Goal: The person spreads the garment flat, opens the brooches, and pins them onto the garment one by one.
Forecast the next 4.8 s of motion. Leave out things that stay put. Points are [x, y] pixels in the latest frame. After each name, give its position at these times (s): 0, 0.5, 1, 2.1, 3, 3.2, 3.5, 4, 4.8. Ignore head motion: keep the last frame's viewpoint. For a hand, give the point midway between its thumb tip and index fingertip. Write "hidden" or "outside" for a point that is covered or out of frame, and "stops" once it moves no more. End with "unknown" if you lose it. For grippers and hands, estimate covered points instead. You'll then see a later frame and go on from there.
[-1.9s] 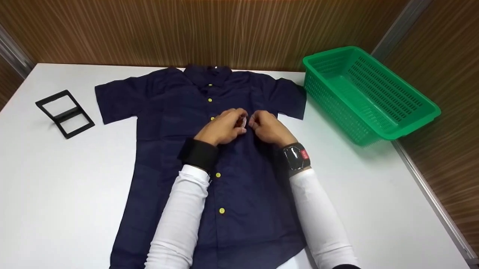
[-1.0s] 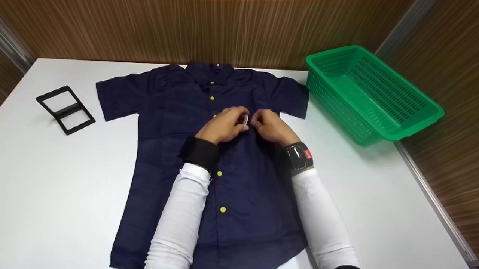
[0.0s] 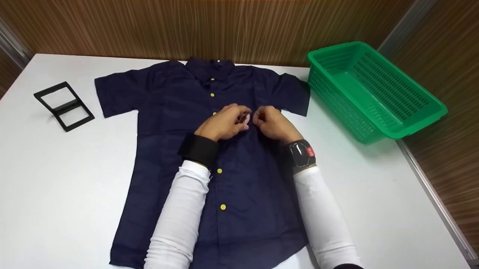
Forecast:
round white brooch with red-orange design: [246, 118] [247, 117] [245, 115] [239, 122] [236, 121] [236, 122] [237, 120] [239, 116] [241, 118]
left hand: [254, 118] [255, 116] [253, 114] [247, 122] [242, 123] [242, 123] [245, 121] [249, 116] [250, 119]
right hand: [260, 121] [259, 121] [258, 121] [254, 130] [260, 117] [258, 113] [255, 117] [259, 118] [259, 120]

